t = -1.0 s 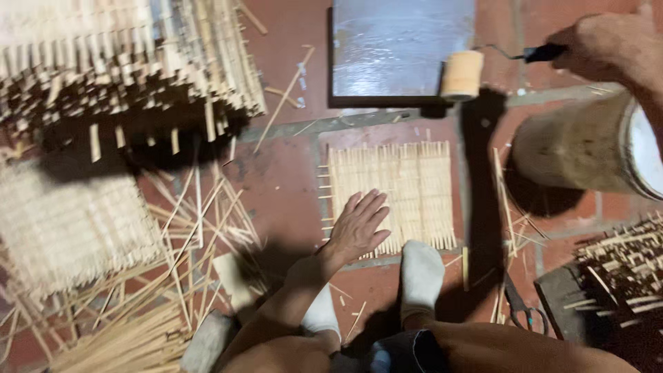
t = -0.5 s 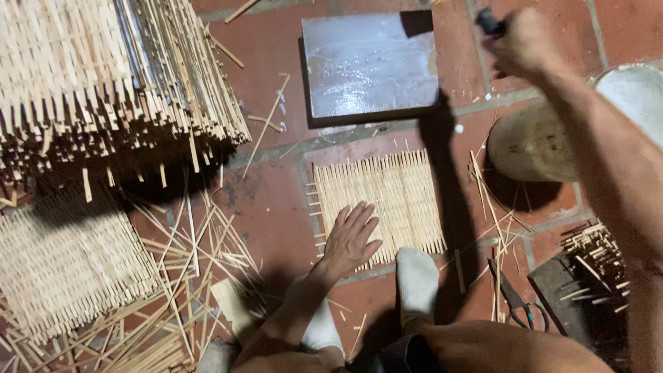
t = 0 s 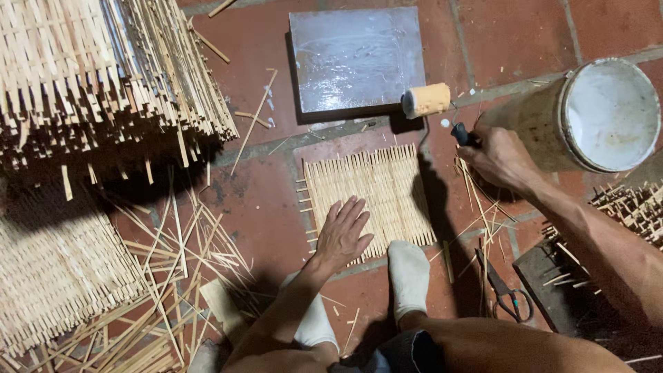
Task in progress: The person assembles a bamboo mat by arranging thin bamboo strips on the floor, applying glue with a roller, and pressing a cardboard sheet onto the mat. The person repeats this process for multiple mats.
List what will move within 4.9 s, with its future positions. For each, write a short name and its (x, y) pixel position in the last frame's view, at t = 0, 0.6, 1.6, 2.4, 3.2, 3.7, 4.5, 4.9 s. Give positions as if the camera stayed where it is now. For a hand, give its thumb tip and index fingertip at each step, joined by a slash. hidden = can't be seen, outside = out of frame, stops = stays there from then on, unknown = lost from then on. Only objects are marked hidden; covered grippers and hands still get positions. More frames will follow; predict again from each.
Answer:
glue roller with orange head: (429, 102) (401, 47) (335, 112) (597, 135) (567, 153) stops
cardboard sheet with one glued side: (356, 60) (356, 60) (356, 60) (356, 60) (356, 60) (356, 60) (356, 59) (375, 148)
left hand: (371, 237)/(365, 212) (371, 235)/(366, 210) (365, 236)/(357, 229) (364, 233)/(359, 208) (327, 234)/(314, 210) (265, 29)/(275, 56) (240, 26)/(270, 47) (271, 166)/(268, 149)
right hand: (461, 146)/(470, 146) (419, 106)/(423, 106) (371, 167)/(374, 149) (581, 212)/(600, 201) (416, 194)/(415, 179) (415, 52)/(407, 56) (456, 49)/(450, 63) (469, 148)/(460, 152)

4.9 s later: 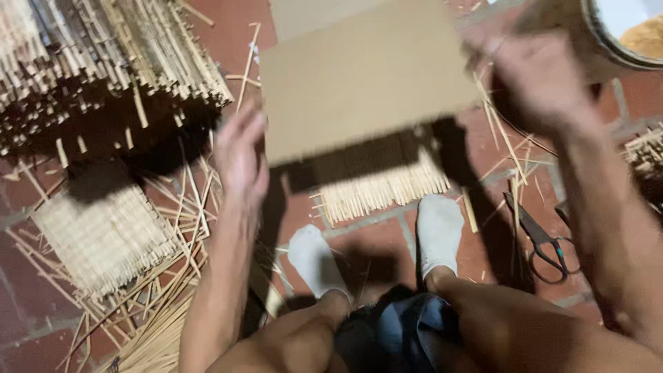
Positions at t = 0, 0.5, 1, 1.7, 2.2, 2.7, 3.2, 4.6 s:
cardboard sheet with one glued side: (365, 81) (362, 159) (367, 150) (380, 145) (382, 145) (378, 150) (375, 150) hidden
woven bamboo mat: (375, 178) (375, 178) (375, 178) (375, 178) (375, 178) (375, 178) (375, 178) (379, 166)
left hand: (258, 119)/(257, 103) (306, 196)/(301, 185) (313, 186)/(313, 179) (320, 179)/(321, 170) (317, 181)/(322, 166) (323, 185)/(321, 174) (356, 192)/(350, 171) (257, 281)/(278, 248)
right hand: (482, 60)/(475, 69) (447, 165)/(436, 141) (453, 160)/(441, 134) (462, 152)/(449, 124) (467, 151)/(455, 126) (464, 153)/(450, 135) (442, 133)/(443, 128) (506, 208)/(473, 195)

